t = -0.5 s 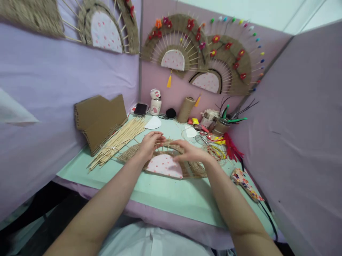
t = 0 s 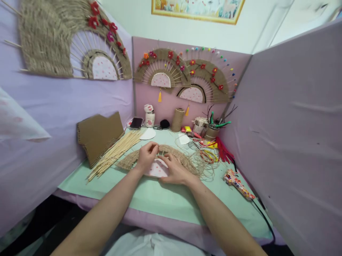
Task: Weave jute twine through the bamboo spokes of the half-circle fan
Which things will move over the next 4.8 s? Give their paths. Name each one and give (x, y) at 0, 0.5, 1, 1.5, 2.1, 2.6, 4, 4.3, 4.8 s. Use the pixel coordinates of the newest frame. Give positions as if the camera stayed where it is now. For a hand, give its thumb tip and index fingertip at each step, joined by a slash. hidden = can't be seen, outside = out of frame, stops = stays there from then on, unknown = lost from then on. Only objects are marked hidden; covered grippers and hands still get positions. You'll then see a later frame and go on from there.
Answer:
half-circle fan with bamboo spokes, partly woven: (159, 161) (173, 133) (151, 125) (146, 136) (146, 139) (149, 139) (154, 144) stops
loose jute twine: (203, 165) (203, 165) (203, 165) (198, 160) (197, 169) (207, 192) (219, 225) (205, 214) (205, 214)
left hand: (158, 147)/(159, 148) (165, 150)/(161, 141) (149, 138)/(149, 135) (131, 133)/(135, 131) (133, 134)/(138, 132) (135, 133)/(142, 133) (140, 136)/(145, 134) stops
right hand: (162, 180)/(158, 156) (171, 153)/(181, 136) (181, 146)/(186, 135) (204, 145)/(204, 143) (194, 156)/(192, 154) (213, 171)/(212, 165) (271, 243)/(255, 217) (253, 202)/(241, 190) (200, 164)/(200, 165)

